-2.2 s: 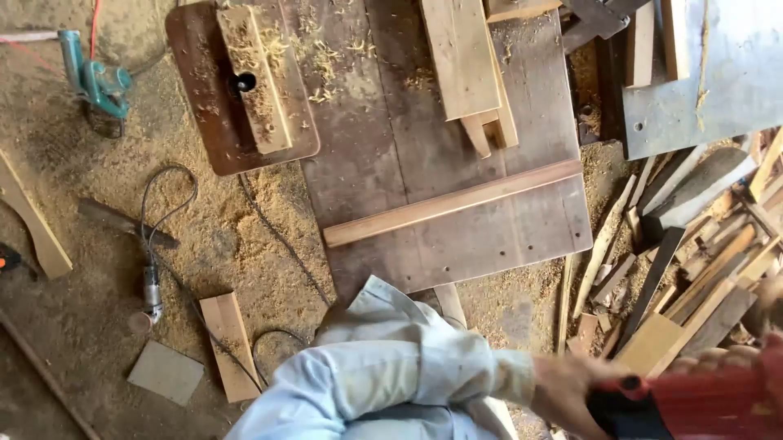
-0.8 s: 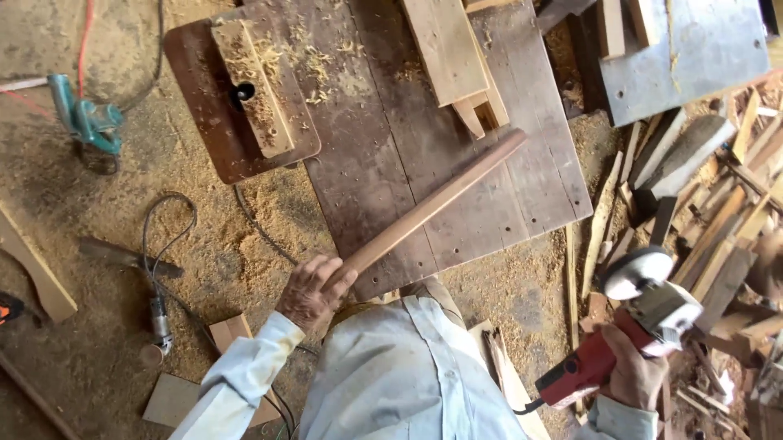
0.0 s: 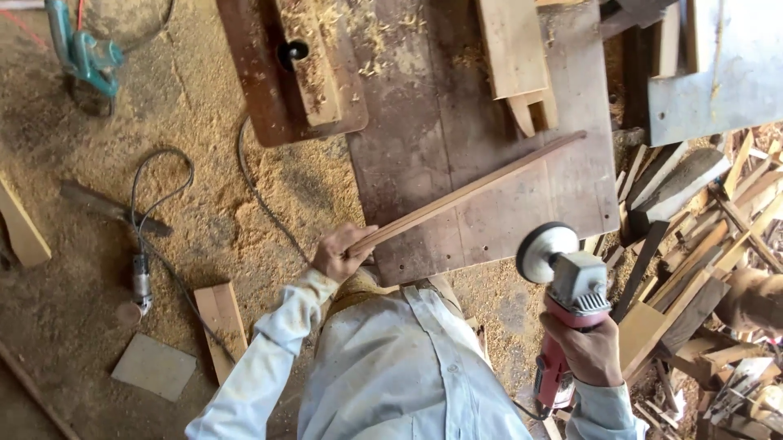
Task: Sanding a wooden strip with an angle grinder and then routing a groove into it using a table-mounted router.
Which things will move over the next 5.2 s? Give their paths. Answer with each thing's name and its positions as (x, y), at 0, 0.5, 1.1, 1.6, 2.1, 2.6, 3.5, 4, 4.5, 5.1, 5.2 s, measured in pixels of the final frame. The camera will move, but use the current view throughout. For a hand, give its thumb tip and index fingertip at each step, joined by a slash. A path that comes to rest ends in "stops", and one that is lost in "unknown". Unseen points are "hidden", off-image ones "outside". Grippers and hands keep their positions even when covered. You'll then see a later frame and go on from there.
red angle grinder: (570, 312) (453, 282) (409, 281) (427, 272) (466, 258) (512, 240) (643, 195) (641, 243) (488, 243) (586, 204) (540, 223)
long narrow wooden strip: (465, 193) (480, 192) (484, 191) (478, 194) (477, 193) (471, 197) (473, 199) (473, 212) (479, 207) (467, 214) (464, 215)
left hand: (371, 246)/(374, 229) (381, 243)/(385, 223) (383, 242)/(385, 220) (379, 242)/(384, 221) (382, 239)/(386, 221) (384, 240)/(388, 221) (381, 242)/(384, 223) (350, 269)/(365, 228) (366, 263)/(361, 252) stops
right hand: (542, 320)/(550, 310) (440, 316)/(454, 287) (403, 315)/(424, 286) (424, 307)/(444, 283) (454, 285)/(473, 266) (486, 268)/(506, 250) (611, 208)/(624, 209) (600, 261)/(614, 267) (481, 274)/(503, 250) (556, 230)/(569, 230) (519, 245)/(531, 236)

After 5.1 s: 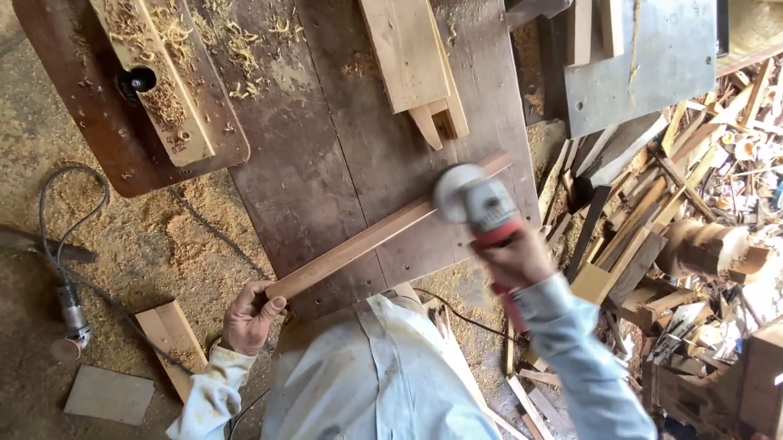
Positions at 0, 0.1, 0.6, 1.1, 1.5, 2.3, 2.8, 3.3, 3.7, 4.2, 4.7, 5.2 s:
red angle grinder: (492, 222) (449, 244) (482, 235) (422, 256) (415, 261) (332, 310) (329, 319) (374, 292) (480, 250) (546, 271) (537, 304) (415, 319)
long narrow wooden strip: (389, 226) (386, 228) (392, 225) (400, 221) (395, 221) (386, 226) (394, 226) (399, 226) (399, 221) (413, 205) (385, 233) (405, 224)
left hand: (280, 298)/(276, 286) (280, 298)/(276, 286) (278, 296)/(274, 284) (281, 297)/(278, 286) (272, 282)/(280, 281) (274, 279)/(274, 286) (265, 267)/(275, 274) (255, 270)/(281, 281) (239, 272)/(279, 282) (320, 266)/(301, 253) (277, 297)/(270, 283) (304, 280)/(296, 266)
right hand: (463, 253)/(477, 249) (428, 272)/(442, 257) (451, 269)/(472, 258) (400, 290)/(419, 278) (375, 305)/(401, 289) (324, 346)/(350, 310) (327, 356)/(351, 323) (351, 326)/(380, 299) (451, 267)/(466, 263) (522, 283)/(533, 270) (509, 316)/(519, 305) (395, 352)/(405, 352)

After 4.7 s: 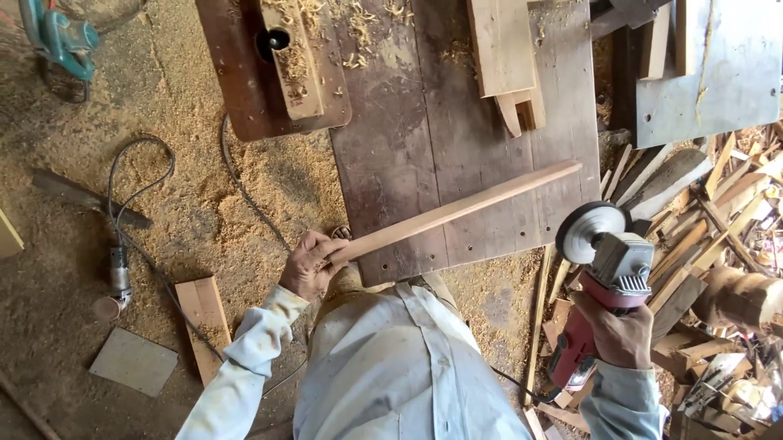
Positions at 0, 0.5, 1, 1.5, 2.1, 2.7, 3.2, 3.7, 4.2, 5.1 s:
red angle grinder: (607, 287) (489, 282) (412, 285) (441, 274) (514, 246) (439, 265) (599, 231) (565, 264) (550, 269) (528, 248)
long narrow wooden strip: (455, 209) (475, 201) (480, 200) (481, 200) (484, 197) (486, 199) (485, 201) (495, 202) (494, 203) (489, 207)
left hand: (343, 259)/(344, 241) (370, 246)/(367, 230) (366, 248)/(365, 233) (369, 244)/(371, 227) (369, 245)/(369, 227) (369, 244)/(369, 224) (368, 246)/(369, 227) (389, 243)/(387, 225) (397, 248)/(379, 228) (392, 243)/(374, 235)
right hand: (576, 297)/(586, 289) (467, 311)/(475, 314) (404, 320)/(424, 292) (429, 306)/(451, 282) (482, 283)/(496, 278) (437, 302)/(457, 273) (571, 249)/(582, 246) (535, 278)/(549, 269) (522, 287)/(538, 273) (507, 269)/(525, 258)

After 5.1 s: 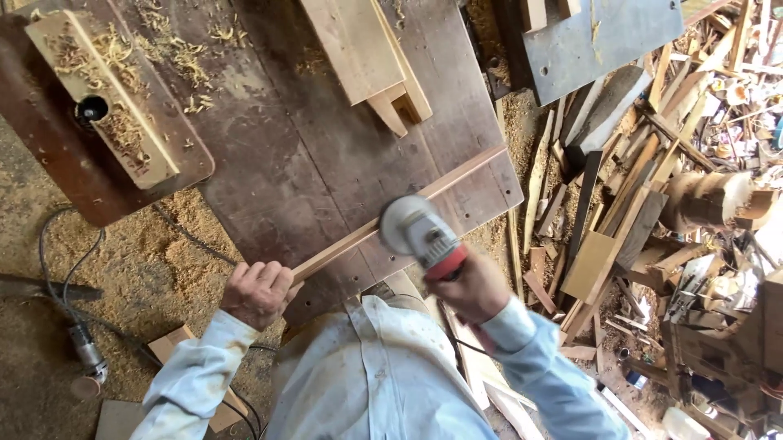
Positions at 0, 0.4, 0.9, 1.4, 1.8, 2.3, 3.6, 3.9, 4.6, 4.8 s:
red angle grinder: (438, 252) (541, 184) (479, 211) (605, 206) (617, 338) (628, 241) hidden hidden (525, 28) (525, 28)
long narrow wooden strip: (391, 219) (400, 209) (397, 210) (387, 191) (355, 226) (355, 226) (176, 236) (224, 291) (210, 262) (212, 267)
left hand: (303, 282)/(283, 279) (301, 282)/(282, 278) (299, 282)/(283, 277) (392, 252)/(359, 236) (500, 378)/(517, 318) (524, 319)/(517, 257) (244, 316)/(255, 283) (212, 302)/(221, 294) (143, 211)/(120, 193) (152, 192)/(127, 179)
right hand: (420, 281)/(439, 261) (504, 214)/(518, 208) (453, 267)/(470, 250) (577, 201)/(570, 196) (636, 316)/(596, 268) (542, 236)/(564, 241) unknown

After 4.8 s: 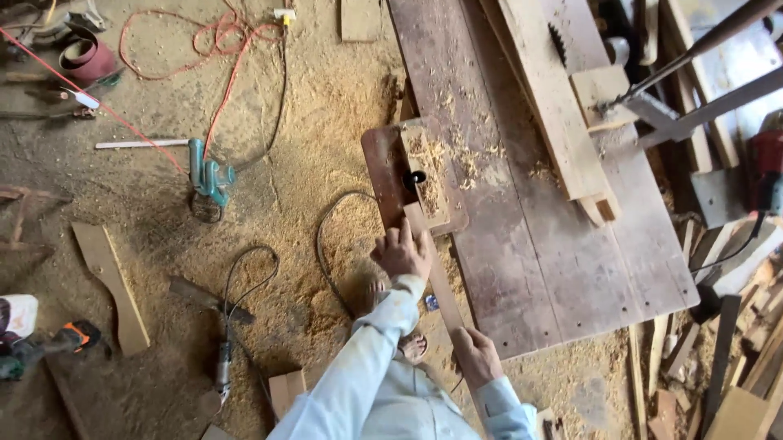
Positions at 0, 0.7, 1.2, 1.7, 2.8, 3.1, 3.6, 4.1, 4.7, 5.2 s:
long narrow wooden strip: (443, 293) (435, 296) (432, 286) (427, 264) (413, 213) (411, 197) (404, 171) (406, 188) (400, 163) (387, 121)
left hand: (424, 231)/(406, 221) (412, 215)/(398, 210) (405, 206)/(392, 201) (404, 191)/(393, 182) (385, 134)/(376, 126) (383, 121)/(375, 114) (377, 101)/(368, 94) (390, 142)/(377, 135) (380, 113)/(367, 105) (386, 82)/(356, 71)
right hand: (455, 331)/(454, 349) (449, 327)/(440, 347) (447, 316)/(439, 340) (440, 300)/(434, 321) (375, 290)/(383, 243) (369, 274)/(380, 226) (365, 240)/(379, 198) (369, 255)/(381, 218) (367, 233)/(379, 189) (355, 187)/(369, 147)

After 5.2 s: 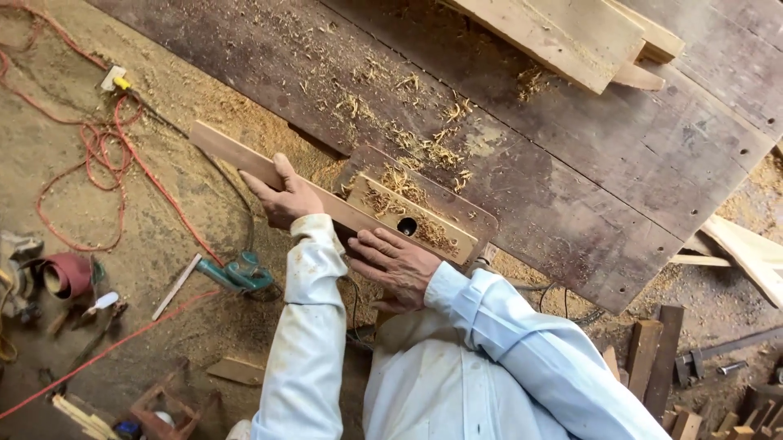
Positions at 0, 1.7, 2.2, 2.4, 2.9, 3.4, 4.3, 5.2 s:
long narrow wooden strip: (328, 205) (365, 378) (519, 339) (540, 328) (517, 317) (516, 306) (504, 302) (465, 283)
left hand: (282, 155)/(244, 172) (480, 397)/(494, 357) (471, 366)/(461, 375) (466, 342)/(457, 315) (451, 296)/(421, 281) (441, 267)/(413, 258) (418, 262)/(394, 255) (351, 224)/(331, 221)
right hand: (368, 306)/(342, 260) (482, 393)/(503, 340) (594, 391)/(609, 383) (617, 388)/(631, 376) (574, 355)/(580, 351) (587, 350)/(574, 338) (569, 335)/(564, 334) (507, 353)/(490, 338)

